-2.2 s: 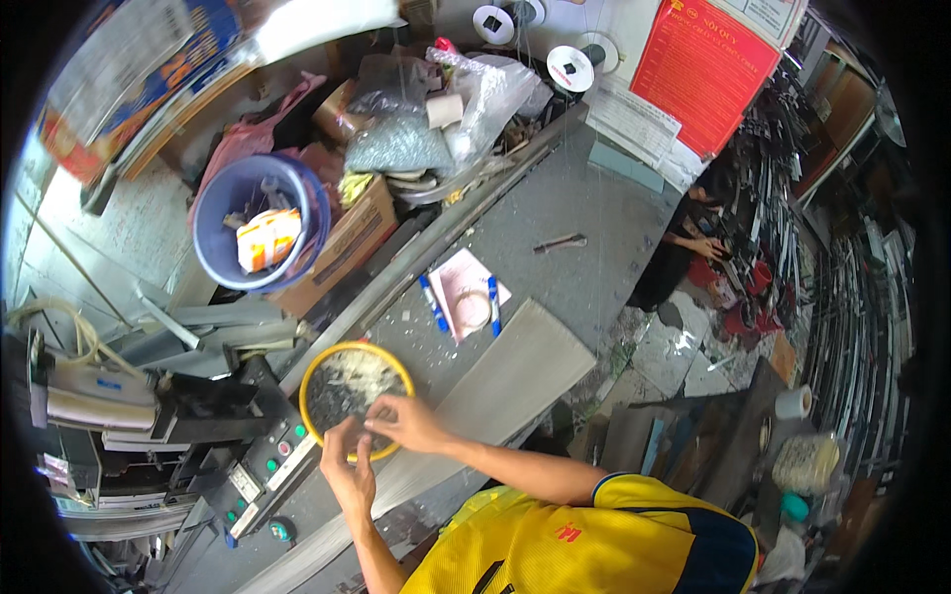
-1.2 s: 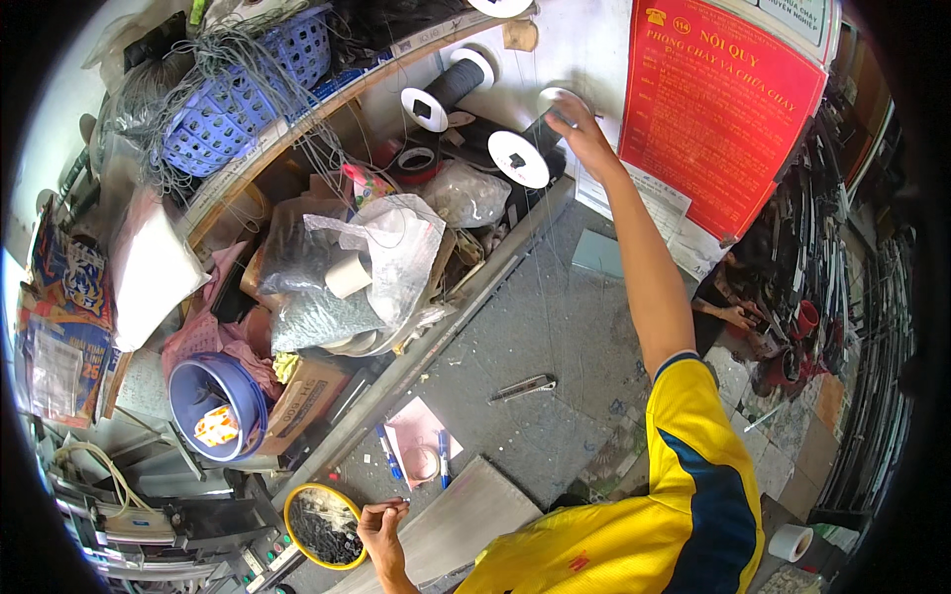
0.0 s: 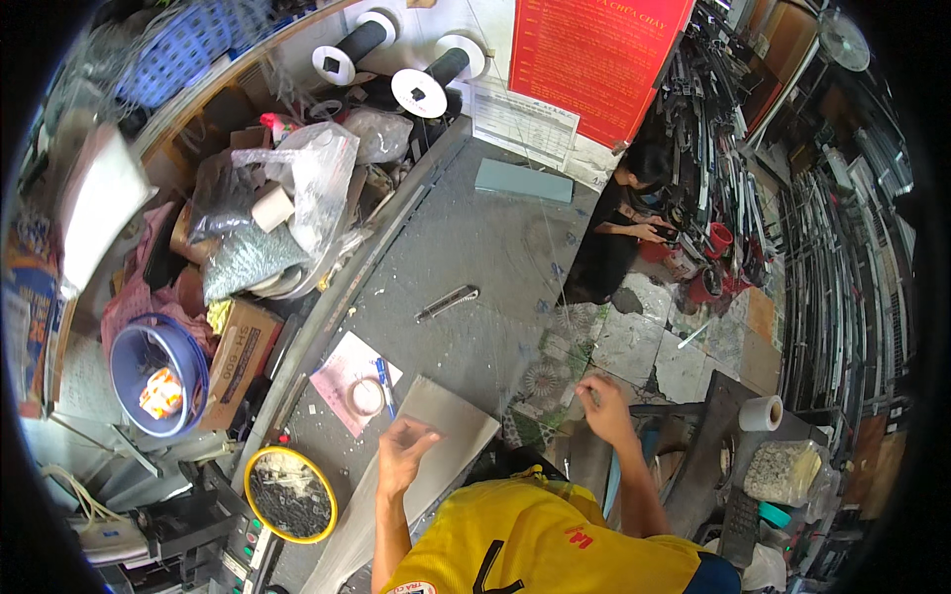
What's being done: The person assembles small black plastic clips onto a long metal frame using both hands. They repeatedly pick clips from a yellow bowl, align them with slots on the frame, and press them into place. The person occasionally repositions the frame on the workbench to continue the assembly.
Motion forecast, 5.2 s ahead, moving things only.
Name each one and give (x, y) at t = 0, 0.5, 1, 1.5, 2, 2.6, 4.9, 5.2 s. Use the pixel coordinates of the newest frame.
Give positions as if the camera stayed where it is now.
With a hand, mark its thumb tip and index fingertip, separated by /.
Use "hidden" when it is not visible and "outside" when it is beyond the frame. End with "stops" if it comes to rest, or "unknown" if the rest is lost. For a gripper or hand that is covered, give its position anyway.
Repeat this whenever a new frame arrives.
thin grey cord: (562, 304) (492, 504) (400, 546) (350, 559) (310, 571) (322, 570) outside outside
small black plastic clip: hidden hidden hidden (349, 570) (323, 586) (318, 569) outside outside
left hand: (435, 434)/(430, 432) (477, 539)/(480, 531) (411, 565)/(404, 557) (353, 580)/(345, 563) outside/(321, 576) (318, 579)/(312, 561) outside outside
right hand: (577, 389)/(578, 387) (533, 475)/(519, 477) (406, 535)/(395, 518) (358, 559)/(362, 556) (327, 579)/(326, 570) (332, 584)/(334, 581) outside outside

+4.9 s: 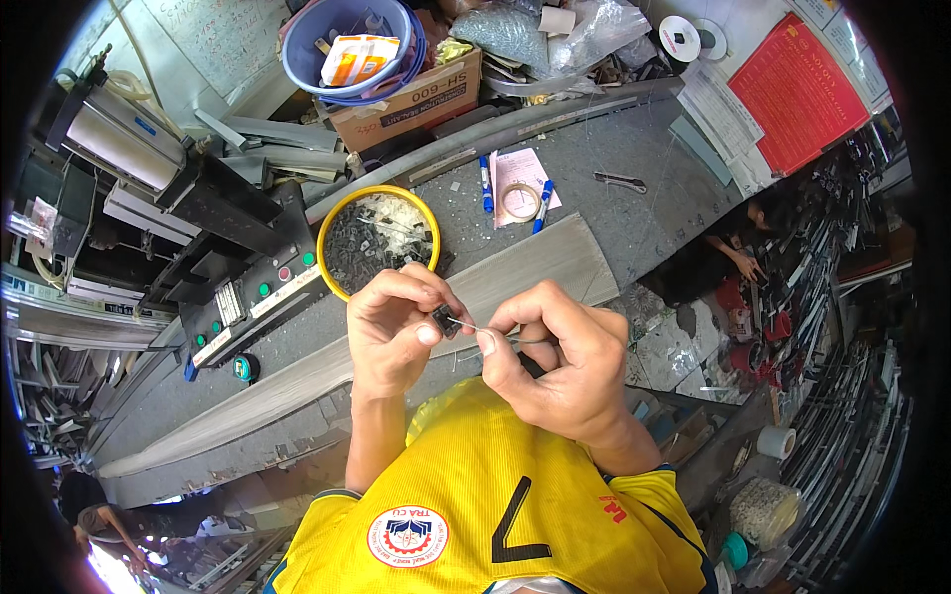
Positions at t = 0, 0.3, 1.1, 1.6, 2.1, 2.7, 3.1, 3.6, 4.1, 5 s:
thin grey cord: (473, 328) (465, 335) (468, 334) (484, 320) (472, 345) (486, 344) (495, 346) (483, 347) (473, 354) (368, 380)
small black plastic clip: (446, 321) (443, 322) (444, 320) (469, 318) hidden hidden hidden hidden hidden hidden
small black plastic clip: hidden hidden hidden hidden hidden hidden (350, 248) (358, 281) (433, 406) (376, 416)
left hand: (431, 339)/(424, 300) (430, 338)/(421, 301) (432, 341)/(422, 306) (455, 320)/(436, 303) (458, 339)/(455, 317) (362, 250)/(352, 246) (359, 243)/(351, 241) (353, 282)/(351, 290) (429, 409)/(435, 400) (380, 408)/(382, 409)
right hand: (481, 337)/(502, 328) (475, 340)/(496, 333) (472, 341)/(496, 338) (475, 330)/(493, 324) (483, 336)/(481, 342) (506, 333)/(499, 340) (516, 336)/(509, 343) (506, 342)/(497, 339) (494, 355)/(493, 354) (375, 374)/(380, 368)

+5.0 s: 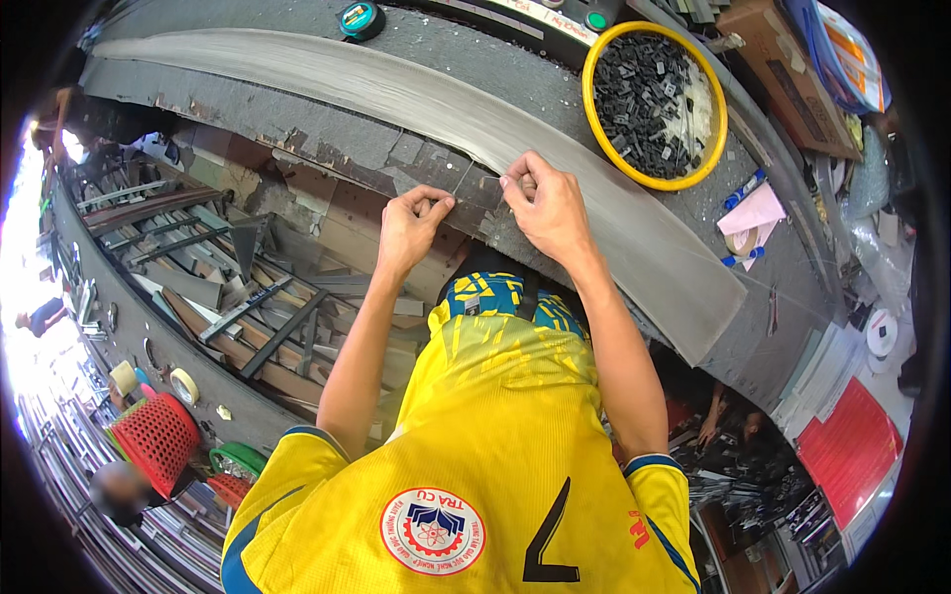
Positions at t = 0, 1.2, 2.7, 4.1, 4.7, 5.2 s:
long grey pleated mesh strip: (475, 122) (475, 122) (475, 122) (475, 122) (457, 141) (449, 145)
thin grey cord: (487, 177) (471, 179) (570, 225) (692, 292) (690, 253) (500, 95)
left hand: (449, 203)/(446, 203) (455, 196)/(454, 192) (458, 196)/(455, 192) (392, 117)/(389, 114) (486, 92)/(484, 83) (465, 112)/(468, 97)
right hand: (504, 181)/(513, 181) (477, 186)/(486, 181) (468, 193)/(476, 186) (588, 251)/(587, 245) (519, 106)/(510, 101) (534, 88)/(528, 84)

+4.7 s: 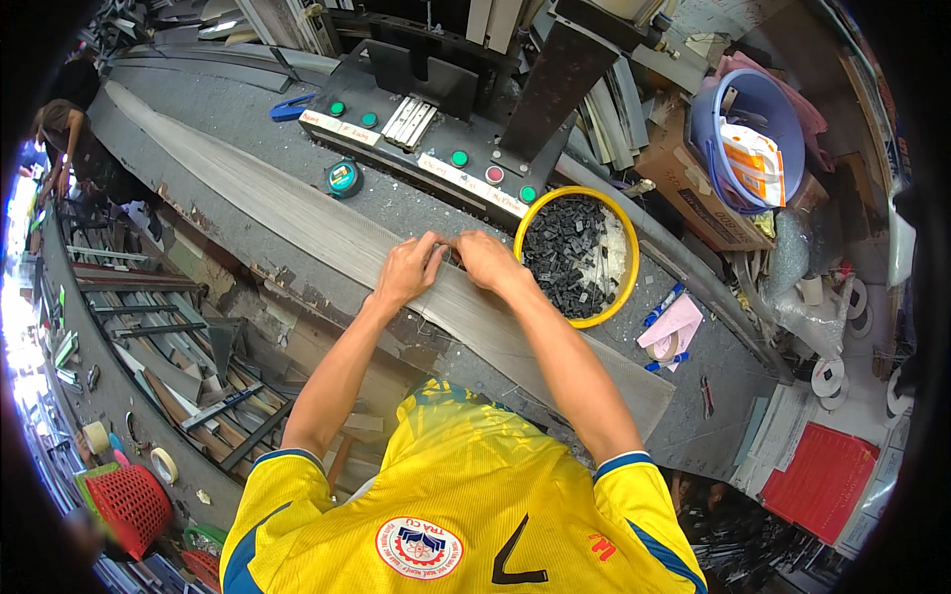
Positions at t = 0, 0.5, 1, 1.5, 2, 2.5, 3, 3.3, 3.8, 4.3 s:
long grey pleated mesh strip: (416, 282) (409, 289) (414, 297) (425, 297) (440, 302) (430, 308) stops
thin grey cord: (609, 371) (451, 256) (461, 261) (592, 257) (549, 281) (515, 293) (482, 320) (478, 324) stops
left hand: (441, 250)/(439, 243) (423, 268)/(426, 256) (430, 276)/(429, 274) (441, 285)/(439, 282) (427, 290)/(442, 272) (465, 317)/(461, 299) (466, 308)/(465, 302) (458, 307)/(458, 286) (447, 314)/(453, 297) (440, 307)/(441, 300)
right hand: (467, 259)/(460, 254) (479, 246)/(474, 242) (499, 205)/(498, 207) (764, 243)/(768, 240) (612, 277)/(622, 272) (565, 251)/(567, 246) (519, 328)/(505, 311) (505, 323)/(498, 307) (484, 334)/(486, 323) (480, 325)/(484, 315)

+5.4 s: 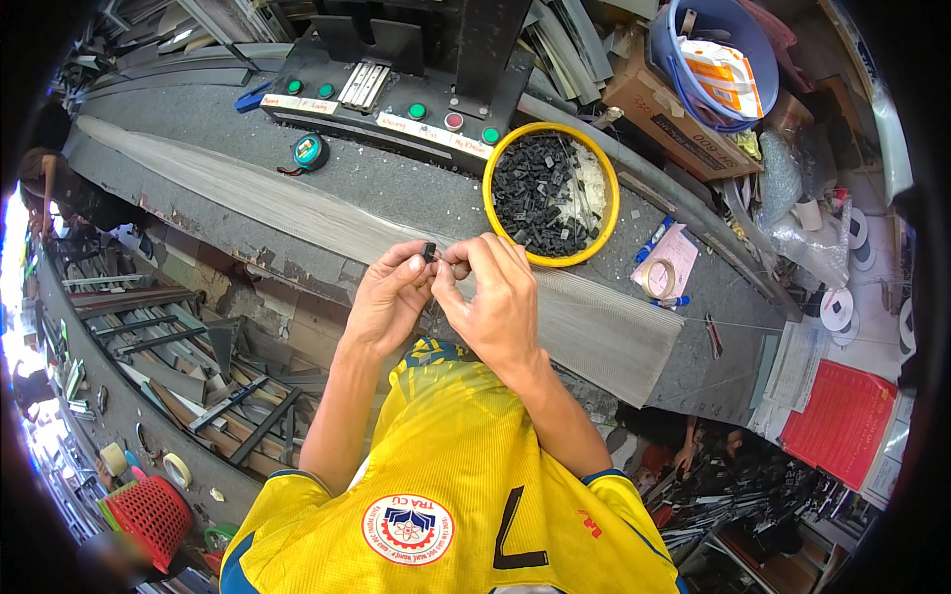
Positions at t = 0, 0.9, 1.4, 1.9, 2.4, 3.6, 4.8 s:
thin grey cord: (435, 269) (445, 263) (449, 248) (491, 232) (517, 255) (481, 223) (451, 230)
small black plastic clip: (429, 251) (439, 258) (442, 254) hidden hidden hidden (445, 226)
left hand: (412, 262)/(417, 243) (426, 262)/(431, 250) (436, 250)/(435, 249) (479, 218)/(475, 219) (500, 254)/(499, 245) (472, 241)/(473, 236) (445, 236)/(449, 239)
right hand: (442, 268)/(453, 264) (449, 265)/(457, 257) (446, 267)/(461, 242) (512, 242)/(518, 240) (543, 256)/(553, 256) (492, 209)/(496, 206) (460, 235)/(461, 224)

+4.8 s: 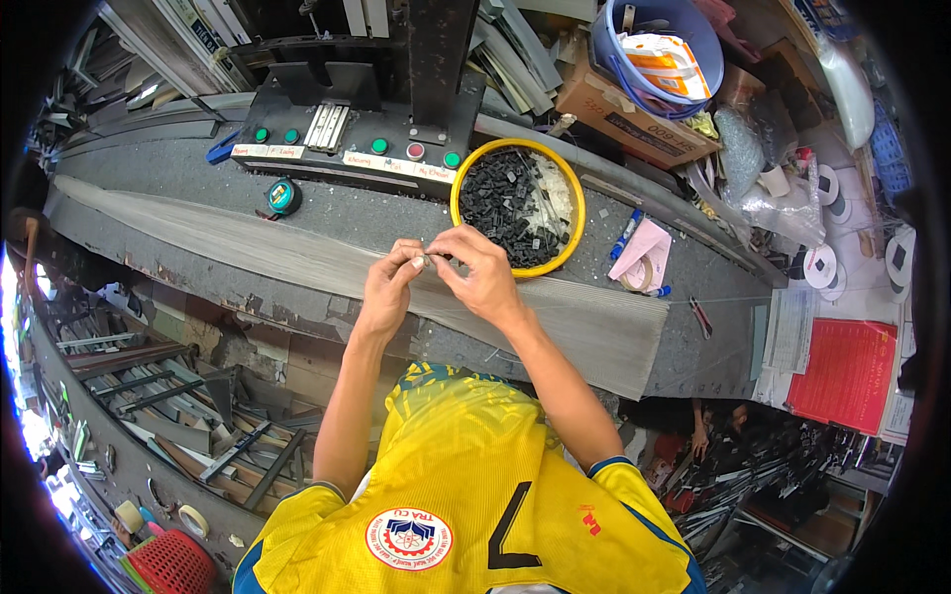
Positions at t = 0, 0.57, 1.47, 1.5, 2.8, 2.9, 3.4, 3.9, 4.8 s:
long grey pleated mesh strip: (357, 273) (357, 273) (357, 273) (357, 273) (357, 273) (357, 273) (357, 273) (357, 273) (381, 293)
thin grey cord: (426, 255) (426, 250) (419, 259) (418, 260) (413, 258) (413, 259) (419, 258) (534, 311) (431, 386)
left hand: (421, 262)/(426, 265) (421, 254)/(416, 251) (410, 265)/(409, 266) (411, 265)/(410, 266) (405, 264)/(405, 261) (406, 265)/(405, 262) (410, 270)/(406, 265) (336, 229)/(330, 219) (396, 301)/(396, 307)
right hand: (434, 259)/(434, 249) (433, 253)/(436, 246) (431, 264)/(431, 251) (431, 263)/(431, 251) (420, 260)/(419, 250) (420, 263)/(419, 252) (432, 253)/(433, 245) (446, 305)/(448, 285) (459, 438)/(463, 436)

